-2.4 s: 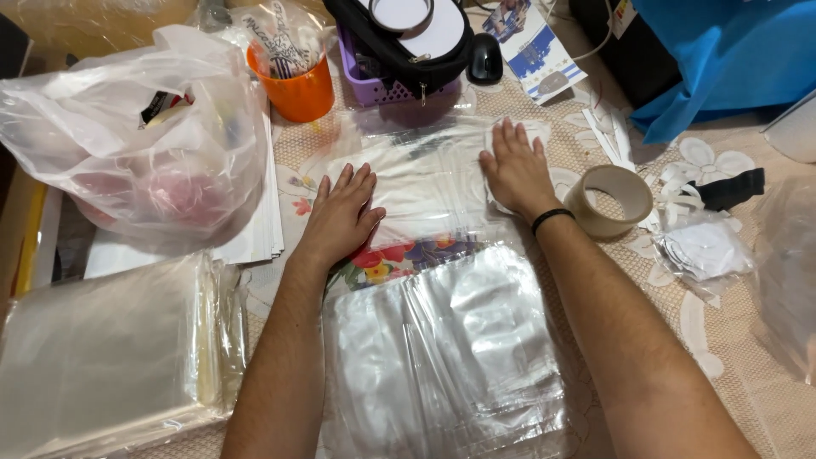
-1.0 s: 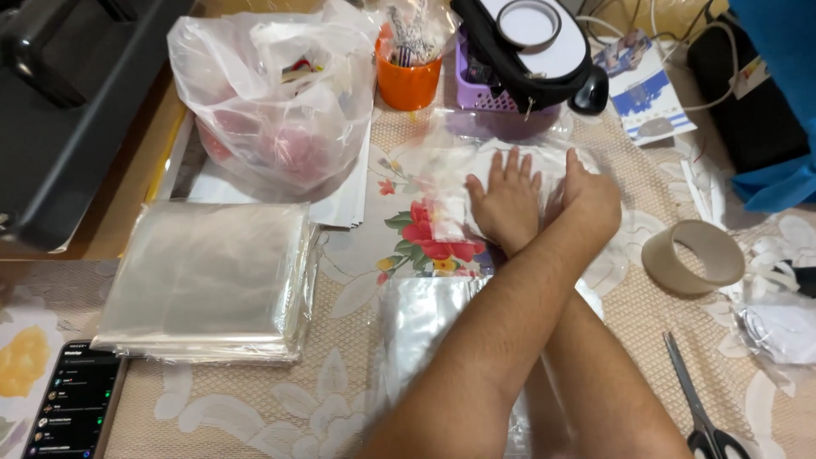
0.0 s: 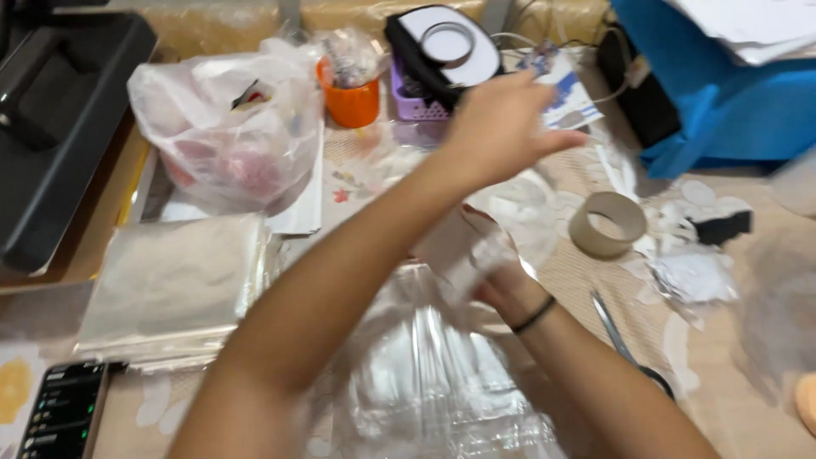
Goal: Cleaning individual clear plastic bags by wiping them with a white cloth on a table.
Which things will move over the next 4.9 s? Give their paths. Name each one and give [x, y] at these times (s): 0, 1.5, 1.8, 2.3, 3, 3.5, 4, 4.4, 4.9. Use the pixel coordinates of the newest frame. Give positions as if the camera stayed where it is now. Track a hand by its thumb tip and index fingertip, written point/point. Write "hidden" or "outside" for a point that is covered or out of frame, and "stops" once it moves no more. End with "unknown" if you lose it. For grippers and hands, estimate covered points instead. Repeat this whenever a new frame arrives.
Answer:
white cloth: [462, 252] [517, 356] [461, 383] [557, 368] [512, 432] outside [569, 355] [476, 374] [530, 348]
clear plastic bag: [469, 357] [469, 357] [469, 357] [469, 357] [497, 344] [490, 338] [412, 341] [399, 348] [410, 346]
left hand: [586, 140]/[550, 110] outside/[415, 414] outside/[418, 410] [416, 403]/[425, 373] [480, 326]/[488, 301] [455, 347]/[463, 325] [421, 287]/[416, 290] [379, 322]/[346, 265] [393, 297]/[390, 287]
right hand: [464, 192]/[416, 192] [518, 394]/[489, 348] [456, 406]/[466, 363] [582, 408]/[554, 356] [353, 423]/[329, 397] outside [575, 411]/[562, 359] [478, 420]/[463, 373] [541, 390]/[517, 347]

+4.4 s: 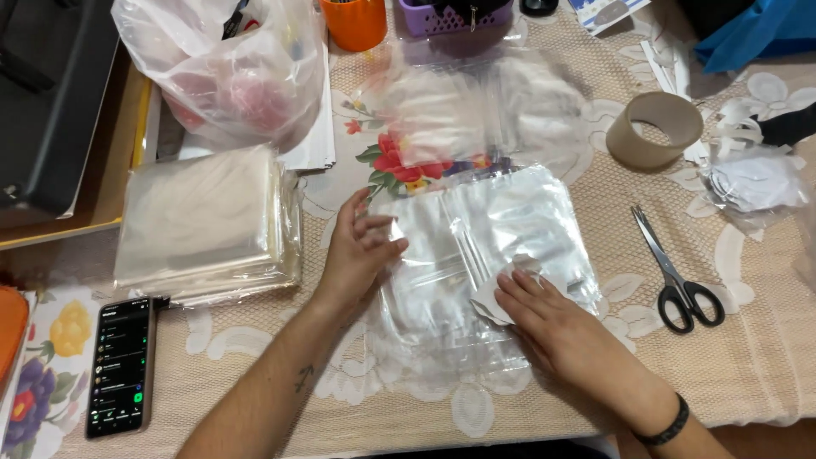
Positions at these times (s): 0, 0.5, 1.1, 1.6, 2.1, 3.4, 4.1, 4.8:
white cloth: [507, 292] [565, 264] [443, 265] [458, 307] [566, 295] [621, 237] [666, 231] [576, 135]
clear plastic bag: [427, 270] [438, 269] [430, 275] [430, 276] [430, 273] [457, 277] [474, 98] [449, 115]
left hand: [404, 244]/[367, 190] [418, 221]/[414, 211] [401, 257]/[397, 251] [398, 246]/[390, 255] [398, 248]/[393, 257] [408, 253]/[421, 248] [441, 55]/[445, 63] [422, 111]/[407, 87]
right hand: [510, 336]/[494, 292] [577, 306]/[551, 264] [449, 298]/[424, 271] [454, 350]/[436, 310] [532, 346]/[545, 290] [622, 271]/[609, 240] [659, 269]/[650, 238] [568, 175]/[551, 146]

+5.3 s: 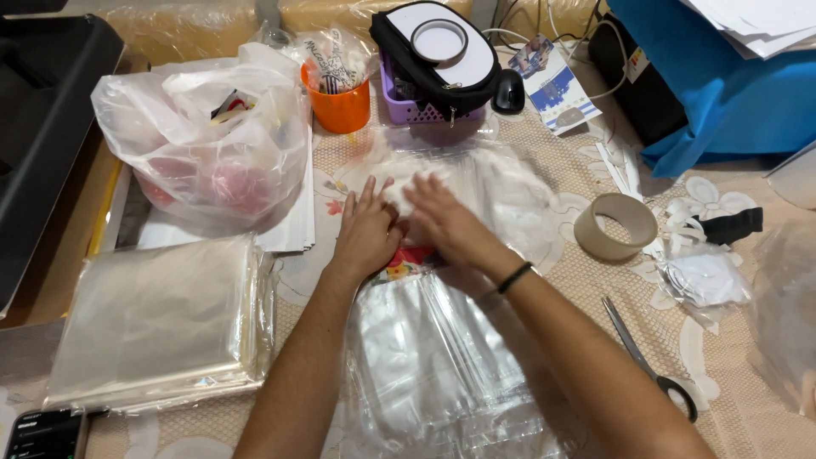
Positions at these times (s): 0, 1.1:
white cloth: [416, 190] [439, 173]
left hand: [403, 225]/[401, 213] [407, 224]/[400, 193]
right hand: [414, 214]/[399, 190] [448, 191]/[426, 164]

